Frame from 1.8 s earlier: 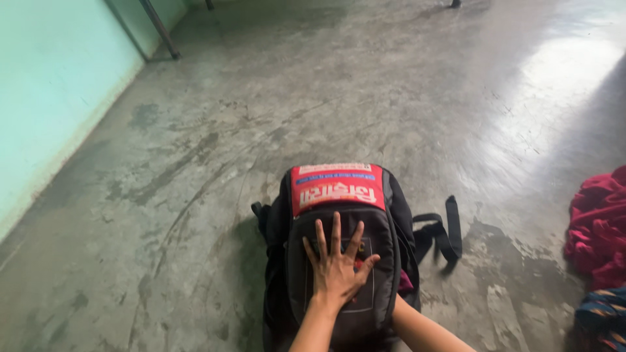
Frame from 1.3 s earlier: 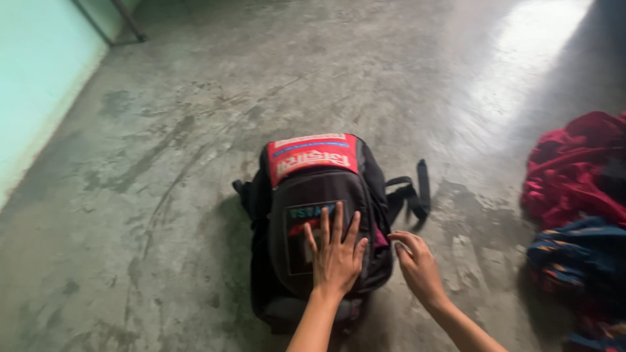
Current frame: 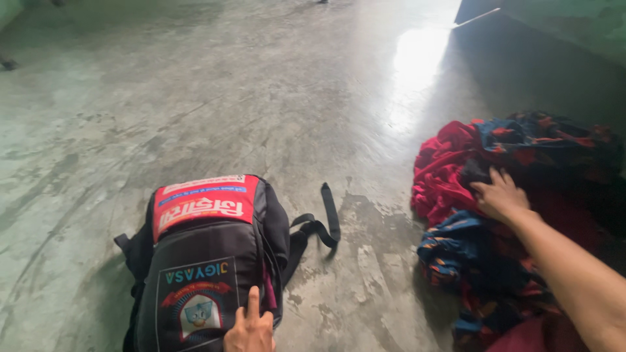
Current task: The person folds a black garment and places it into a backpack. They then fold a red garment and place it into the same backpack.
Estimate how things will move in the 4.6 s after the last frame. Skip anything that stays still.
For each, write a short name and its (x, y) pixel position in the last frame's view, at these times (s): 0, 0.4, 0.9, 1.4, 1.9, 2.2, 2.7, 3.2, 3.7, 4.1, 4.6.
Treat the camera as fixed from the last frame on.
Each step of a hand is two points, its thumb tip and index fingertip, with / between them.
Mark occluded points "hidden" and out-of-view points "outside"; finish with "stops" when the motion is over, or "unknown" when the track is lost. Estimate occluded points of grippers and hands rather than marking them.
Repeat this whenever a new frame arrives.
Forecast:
black garment with floral cuffs: (518, 184) (530, 138) (474, 202) outside (253, 340) (291, 332) outside outside outside outside outside
left hand: (262, 331)/(265, 321) (259, 332)/(265, 319) (320, 304)/(288, 264) (193, 263)/(180, 236) (200, 272)/(179, 242) (221, 297)/(219, 267) (275, 282)/(279, 266) (202, 277)/(205, 263) (211, 286)/(208, 273) (227, 292)/(204, 279) (174, 143)/(154, 90)
right hand: (473, 193)/(469, 181) (539, 116)/(534, 112) (379, 188)/(368, 188) (275, 345)/(267, 264) (328, 284)/(315, 242) (413, 220)/(419, 193) (299, 310)/(270, 258) (281, 315)/(261, 276) (291, 235)/(292, 220) (338, 213)/(339, 197) (256, 161)/(241, 133)

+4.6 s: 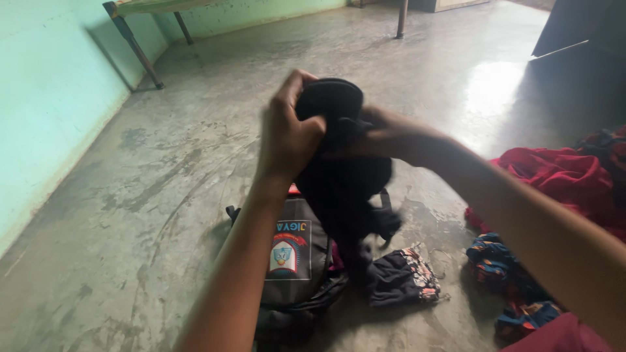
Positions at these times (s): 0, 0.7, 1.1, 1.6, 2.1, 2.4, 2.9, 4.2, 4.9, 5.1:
black garment with floral cuffs: (344, 186) (362, 202) (341, 195) (378, 244) (371, 260) (363, 252) (335, 284) (355, 261) (363, 273) (362, 274)
left hand: (313, 117)/(308, 89) (322, 212)/(330, 210) (284, 230)/(268, 202) (343, 231)/(336, 204) (357, 196)/(338, 180) (306, 225)/(309, 209) (318, 210)/(311, 205) (328, 210)/(317, 202) (368, 236)/(337, 194) (351, 230)/(336, 196)
right hand: (348, 137)/(339, 122) (393, 64)/(386, 64) (403, 88)/(394, 82) (377, 172)/(352, 164) (360, 181)/(353, 174) (377, 186)/(369, 178) (349, 223)/(338, 203) (367, 201)/(366, 179) (374, 224)/(364, 176) (362, 227)/(361, 179)

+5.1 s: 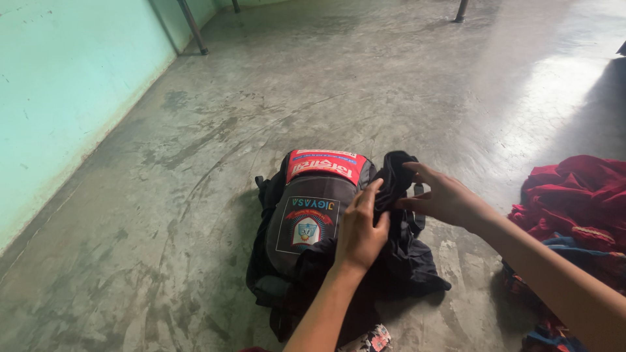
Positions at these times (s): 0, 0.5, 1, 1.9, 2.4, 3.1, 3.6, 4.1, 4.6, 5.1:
black garment with floral cuffs: (393, 256) (392, 250) (406, 207) (431, 185) (418, 201) (379, 243) (382, 148) (391, 124) (408, 126) (410, 140)
left hand: (387, 211)/(377, 175) (375, 195)/(363, 186) (404, 257)/(405, 244) (371, 214)/(373, 209) (371, 193)/(355, 184) (366, 203)/(366, 193) (327, 96)/(332, 107) (327, 127)/(318, 121) (380, 225)/(367, 217) (355, 209)/(361, 207)
right hand: (399, 210)/(404, 162) (404, 189)/(398, 166) (448, 133)/(436, 115) (493, 98)/(486, 84) (519, 102)/(503, 97) (390, 209)/(371, 192) (418, 77)/(409, 60) (428, 30)/(425, 4) (436, 29)/(431, 16) (452, 42)/(457, 24)

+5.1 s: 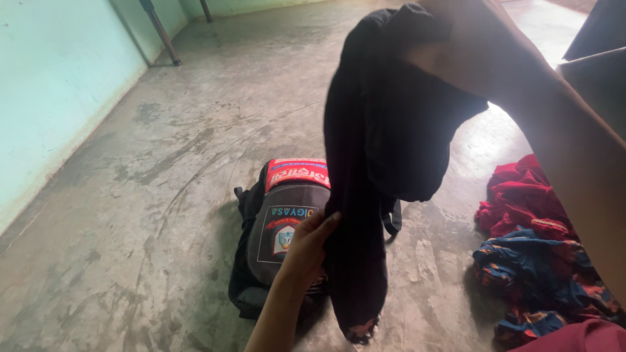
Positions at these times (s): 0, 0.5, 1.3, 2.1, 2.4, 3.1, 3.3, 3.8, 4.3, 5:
black garment with floral cuffs: (381, 147) (412, 133) (417, 128) (360, 234) (308, 207) (317, 230) (320, 226) (316, 221) (304, 221) (315, 221)
left hand: (334, 216)/(340, 213) (339, 200)/(341, 192) (321, 228)/(320, 211) (285, 247)/(286, 264) (249, 236)/(262, 240) (306, 216)/(300, 209) (307, 215)/(303, 212) (308, 186)/(306, 186) (325, 212)/(320, 211) (312, 213)/(314, 216)
right hand: (412, 56)/(416, 40) (433, 55)/(441, 43) (505, 38)/(511, 22) (369, 151)/(363, 144) (326, 144)/(339, 127) (317, 204)/(325, 184) (328, 199)/(333, 192) (345, 193)/(341, 184) (352, 225)/(344, 209) (355, 224)/(348, 219)

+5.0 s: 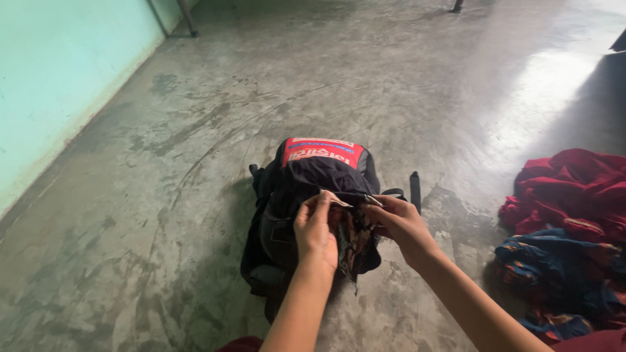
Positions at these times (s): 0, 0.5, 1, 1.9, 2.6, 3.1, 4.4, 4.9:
black garment with floral cuffs: (328, 200) (326, 194) (325, 195) (331, 197) (328, 197) (329, 197) (322, 205) (336, 216)
left hand: (325, 192)/(326, 195) (331, 193)/(330, 196) (328, 201)/(326, 201) (316, 195)/(322, 198) (350, 209)/(353, 203) (356, 206)/(358, 205) (356, 215)/(353, 193) (347, 226)/(336, 203)
right hand: (370, 206)/(362, 201) (366, 199)/(358, 196) (363, 198)/(357, 193) (381, 188)/(374, 187) (380, 199)/(374, 192) (374, 208)/(372, 187) (383, 211)/(370, 190) (378, 202)/(368, 176)

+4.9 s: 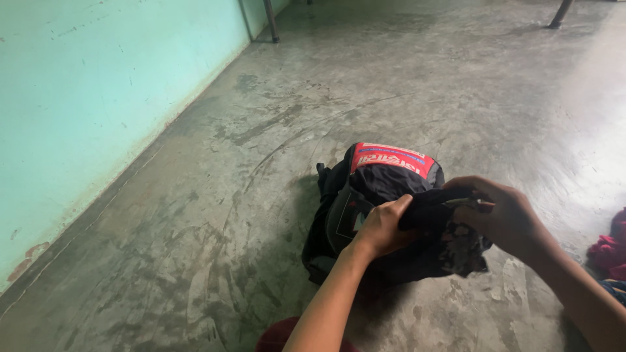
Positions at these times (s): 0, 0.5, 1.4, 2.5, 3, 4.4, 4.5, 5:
black garment with floral cuffs: (411, 220) (443, 222) (481, 203) (428, 213) (426, 214) (398, 194) (399, 198) (397, 208)
left hand: (420, 232)/(411, 208) (401, 236)/(395, 217) (375, 235)/(368, 230) (338, 205)/(339, 184) (335, 195)/(339, 181) (438, 237)/(428, 189) (436, 235)/(432, 208) (438, 266)/(426, 228)
right hand: (458, 211)/(449, 185) (511, 181)/(501, 158) (573, 159)/(565, 135) (545, 167)/(546, 141) (542, 171)/(546, 157) (496, 210)/(489, 184) (497, 218)/(482, 192) (496, 241)/(468, 212)

